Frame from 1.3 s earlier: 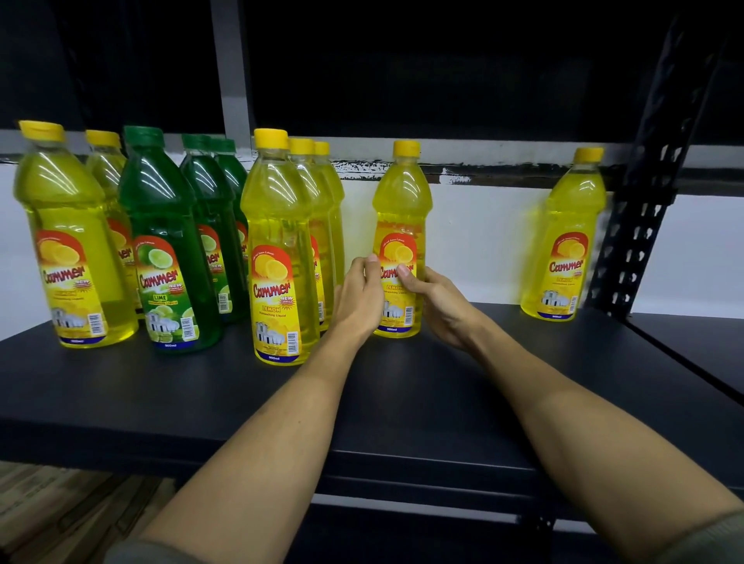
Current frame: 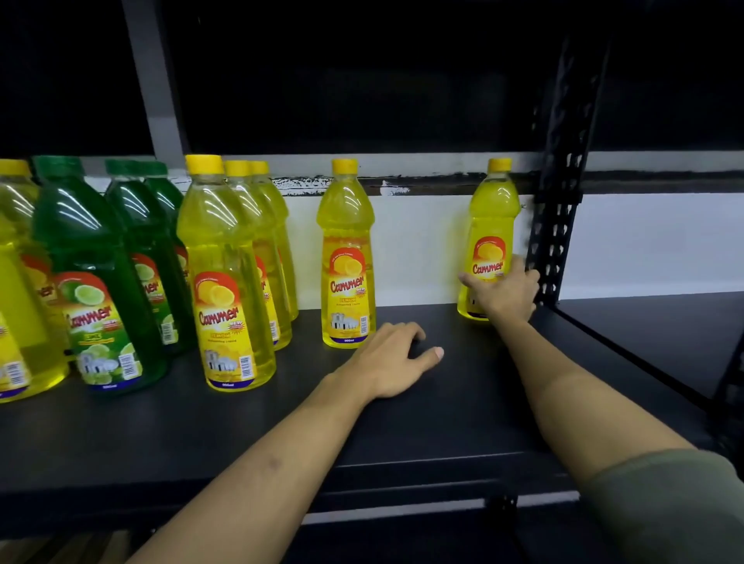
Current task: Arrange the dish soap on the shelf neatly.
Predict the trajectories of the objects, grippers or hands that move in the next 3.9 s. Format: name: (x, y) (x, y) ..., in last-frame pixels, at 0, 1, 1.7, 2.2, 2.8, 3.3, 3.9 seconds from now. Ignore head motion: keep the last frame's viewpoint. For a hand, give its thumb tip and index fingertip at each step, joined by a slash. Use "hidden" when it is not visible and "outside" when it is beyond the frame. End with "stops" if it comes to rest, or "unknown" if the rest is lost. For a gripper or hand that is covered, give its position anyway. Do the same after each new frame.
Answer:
yellow dish soap bottle: (489, 241) (351, 279) (341, 276) stops
left hand: (441, 348)/(423, 336) (352, 383)/(333, 357) (338, 403)/(307, 374) (337, 401)/(307, 372) (225, 368)/(178, 334) (227, 359)/(210, 334) (197, 425)/(199, 407)
right hand: (462, 273)/(509, 261) (339, 329)/(358, 308) (331, 325)/(348, 306) (332, 328)/(348, 307) (296, 368)/(312, 340) (244, 345)/(272, 312) (251, 457)/(272, 433)

